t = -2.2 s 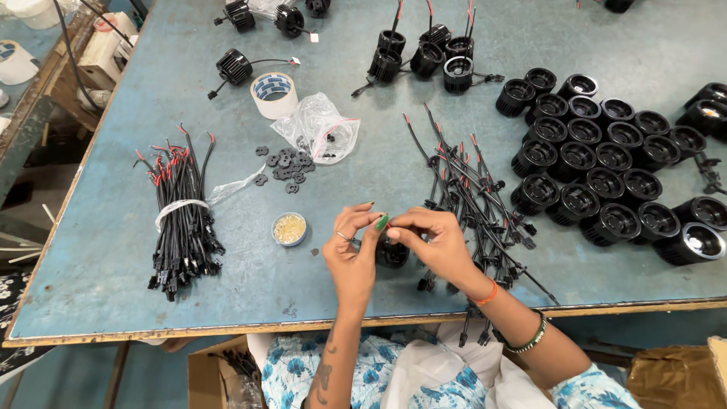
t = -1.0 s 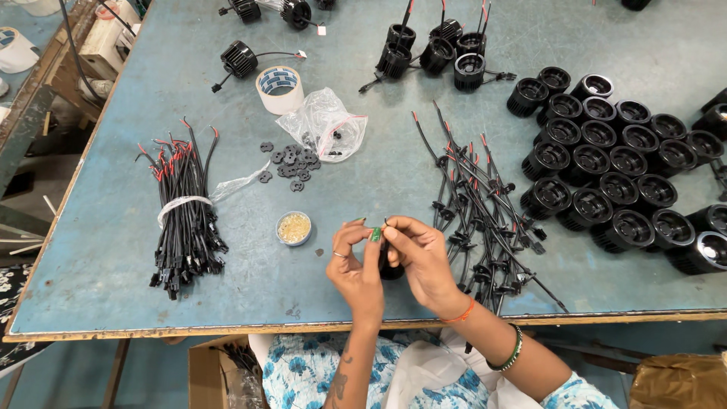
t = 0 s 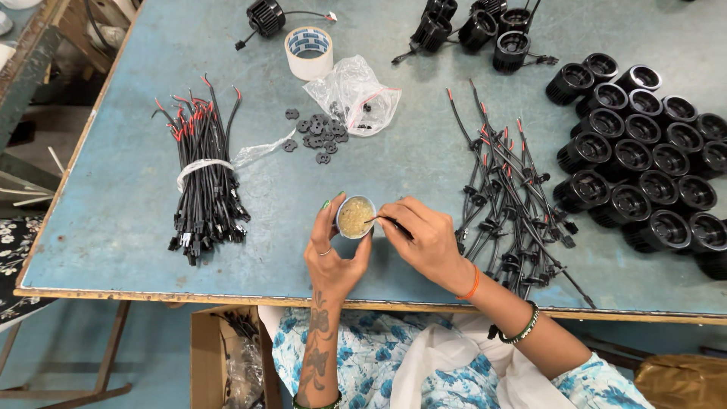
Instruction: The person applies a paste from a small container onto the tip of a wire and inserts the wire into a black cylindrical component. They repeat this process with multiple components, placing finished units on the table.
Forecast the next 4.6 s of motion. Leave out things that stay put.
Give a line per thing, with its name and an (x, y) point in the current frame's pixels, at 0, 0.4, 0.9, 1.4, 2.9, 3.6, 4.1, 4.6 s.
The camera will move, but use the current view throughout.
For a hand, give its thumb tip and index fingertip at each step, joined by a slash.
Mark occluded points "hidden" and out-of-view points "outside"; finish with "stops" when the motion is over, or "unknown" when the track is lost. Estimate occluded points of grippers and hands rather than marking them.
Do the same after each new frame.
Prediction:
small round tub of yellow paste: (354, 217) (355, 219) (353, 218) (351, 219) (337, 210) stops
black cylindrical housing with wire: hidden hidden hidden hidden (413, 236) (423, 210) (429, 122) (448, 45)
left hand: (368, 226)/(326, 204) (370, 228)/(326, 210) (368, 227)/(328, 210) (360, 224)/(334, 218) (349, 218)/(305, 188) (435, 224)/(387, 178) (431, 137)/(393, 94) (449, 55)/(420, 23)
right hand: (382, 220)/(383, 211) (382, 222)/(383, 215) (382, 222)/(383, 215) (386, 227)/(383, 215) (414, 200)/(412, 195) (447, 169)/(444, 164) (556, 220)/(572, 204) (523, 256)/(529, 252)

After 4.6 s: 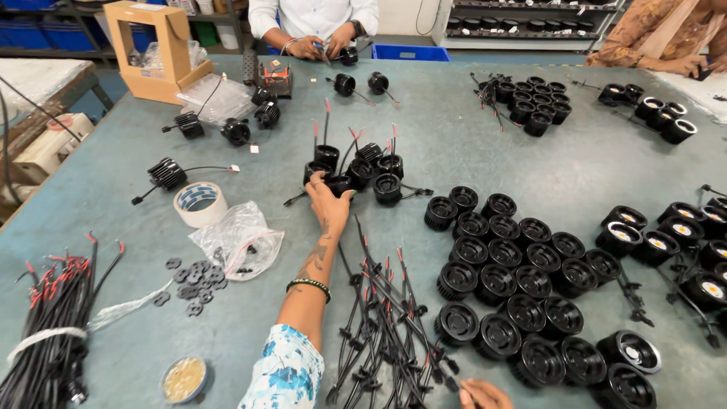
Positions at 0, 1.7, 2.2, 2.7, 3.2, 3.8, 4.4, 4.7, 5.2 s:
black finned cylindrical housing: (457, 324) (457, 324) (457, 324) (457, 324) (411, 319) (296, 386) (302, 384) (303, 381) (297, 372)
black wire with red tip and connector: hidden hidden hidden hidden hidden hidden hidden (357, 216) (447, 202)
loose pile of black wires with grommets: (384, 329) (384, 329) (384, 329) (384, 329) (384, 329) (384, 329) (409, 324) (421, 328) (421, 328)
left hand: (353, 188)/(322, 166) (367, 186)/(306, 162) (350, 186)/(294, 169) (239, 366)/(232, 353) outside/(268, 392) outside/(286, 348) (324, 397)/(301, 343) (328, 395)/(296, 341) (306, 368)/(293, 325)
right hand: (458, 380)/(462, 375) (458, 395)/(459, 391) (454, 393)/(456, 390) (445, 335)/(466, 293) (391, 343)/(418, 297) outside/(334, 384) (395, 296)/(397, 290) (350, 239)/(356, 236) (440, 213)/(440, 203)

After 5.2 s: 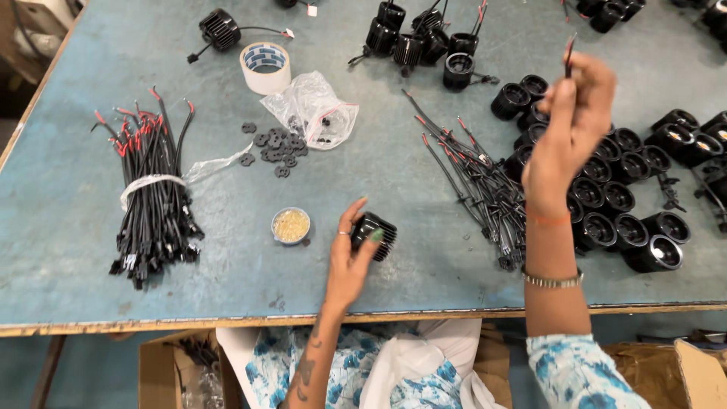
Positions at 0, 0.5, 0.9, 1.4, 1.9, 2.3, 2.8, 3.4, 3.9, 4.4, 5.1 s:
black finned cylindrical housing: (373, 236) (357, 244) (364, 249) (369, 249) (372, 243) (375, 246) (368, 250) (367, 252) (368, 251) (367, 251) (374, 255)
black wire with red tip and connector: (568, 70) (427, 254) (418, 255) (426, 254) (425, 249) (413, 250) (415, 254) (421, 252) (422, 248) (423, 249) (448, 229)
left hand: (380, 234)/(362, 199) (331, 234)/(357, 217) (340, 239)/(363, 222) (346, 239)/(365, 222) (351, 234)/(367, 215) (362, 240)/(370, 218) (355, 247)/(361, 221) (352, 248)/(356, 222) (365, 253)/(341, 223) (364, 255)/(332, 222) (378, 263)/(331, 217)
right hand: (555, 83)/(558, 72) (403, 257)/(401, 248) (398, 258)/(394, 248) (402, 265)/(396, 251) (414, 263)/(393, 240) (401, 253)/(397, 228) (411, 258)/(407, 251) (398, 261)/(389, 252) (399, 254)/(401, 245) (402, 250)/(399, 244) (404, 256)/(399, 251)

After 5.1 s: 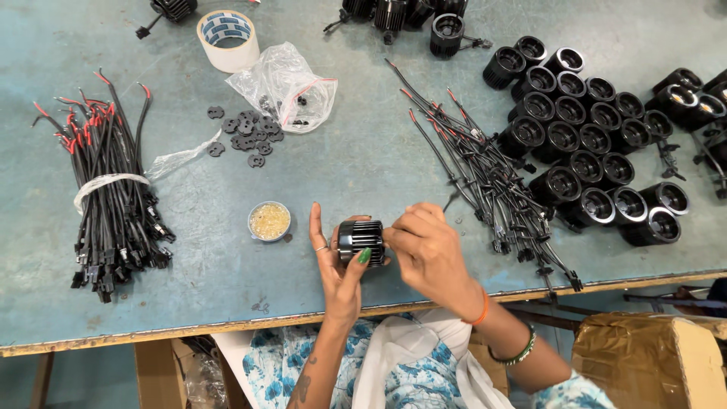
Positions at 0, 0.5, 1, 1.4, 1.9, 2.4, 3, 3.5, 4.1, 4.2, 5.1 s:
black finned cylindrical housing: (361, 243) (380, 238) (394, 234) (397, 233) (396, 231) (383, 233) (363, 234) (348, 226) stops
black wire with red tip and connector: (437, 212) (410, 200) (418, 189) (415, 195) (364, 199) (367, 204) (353, 200) (326, 216) (317, 225) stops
left hand: (365, 253)/(314, 204) (396, 246)/(345, 220) (401, 250)/(372, 207) (403, 242)/(362, 194) (407, 241)/(356, 189) (367, 241)/(347, 216) (331, 231)/(330, 227) (301, 233)/(220, 199) (303, 229)/(230, 217) (303, 228)/(228, 220) (292, 227)/(222, 226)
right hand: (392, 243)/(387, 238) (402, 246)/(400, 236) (399, 236)/(388, 226) (403, 238)/(398, 229) (418, 237)/(419, 231) (375, 226)/(368, 216) (345, 222)/(342, 218) (322, 215)/(319, 210) (315, 218)/(316, 210) (315, 219)/(315, 211) (321, 216)/(320, 209)

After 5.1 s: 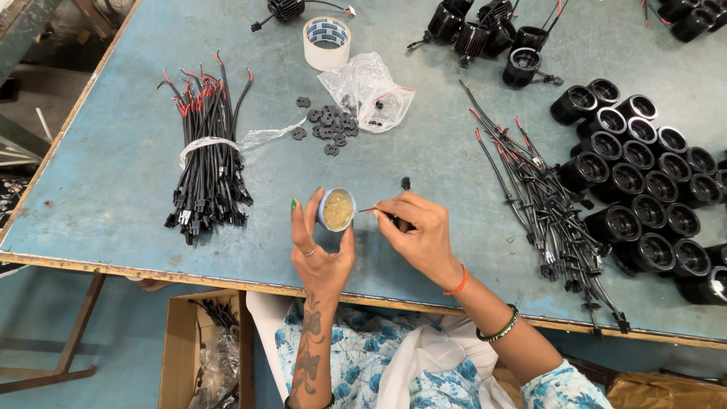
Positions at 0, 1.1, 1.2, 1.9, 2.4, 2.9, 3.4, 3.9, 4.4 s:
small round tub of yellow paste: (336, 210) (346, 217) (345, 216) (325, 213) (321, 215) (320, 216) (306, 221) (304, 215) (318, 208)
black finned cylindrical housing: (401, 227) hidden hidden (430, 235) (419, 228) (442, 68) (427, 50) stops
black finned cylindrical housing: (583, 172) (583, 172) (583, 172) (583, 172) (583, 172) (583, 172) (583, 172) (584, 175) (501, 192)
black wire with red tip and connector: (390, 214) (395, 213) (394, 212) (419, 203) (426, 187) (461, 35) (431, 14) stops
left hand: (348, 220)/(295, 203) (353, 225)/(333, 219) (351, 224)/(328, 218) (338, 223)/(276, 191) (333, 224)/(270, 191) (330, 225)/(271, 194) (317, 236)/(264, 206) (312, 226)/(252, 201) (408, 238)/(392, 195)
right hand: (378, 214)/(378, 207) (375, 217)/(374, 212) (376, 217)/(374, 211) (427, 238)/(438, 214) (399, 250)/(409, 206) (414, 82)/(450, 53) (401, 77)/(444, 43) (577, 196)/(557, 156) (465, 217)/(464, 172)

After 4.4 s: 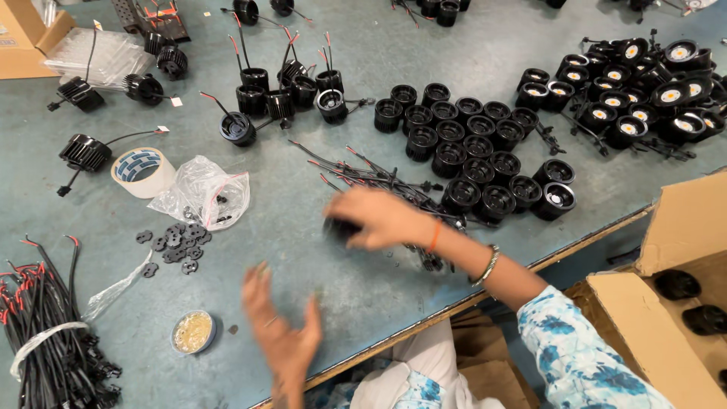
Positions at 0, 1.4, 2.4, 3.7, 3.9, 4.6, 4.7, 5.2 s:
black finned cylindrical housing: (342, 226) (313, 264) (277, 289) (279, 291) (278, 292) (277, 291) (273, 291) (282, 298)
black wire with red tip and connector: hidden (344, 116) (337, 278) (335, 282) (336, 285) (341, 282) (341, 278) (355, 290)
left hand: (310, 297)/(266, 273) (348, 251)/(317, 233) (254, 285)/(282, 262) (259, 289)/(282, 265) (257, 291)/(280, 267) (266, 293)/(273, 268) (272, 292)/(268, 267) (306, 303)/(260, 274)
right hand: (351, 249)/(327, 213) (319, 86)/(323, 84) (330, 285)/(325, 271) (321, 287)/(313, 281) (325, 292)/(307, 286) (309, 296)/(306, 286) (313, 288)/(308, 278) (335, 296)/(321, 283)

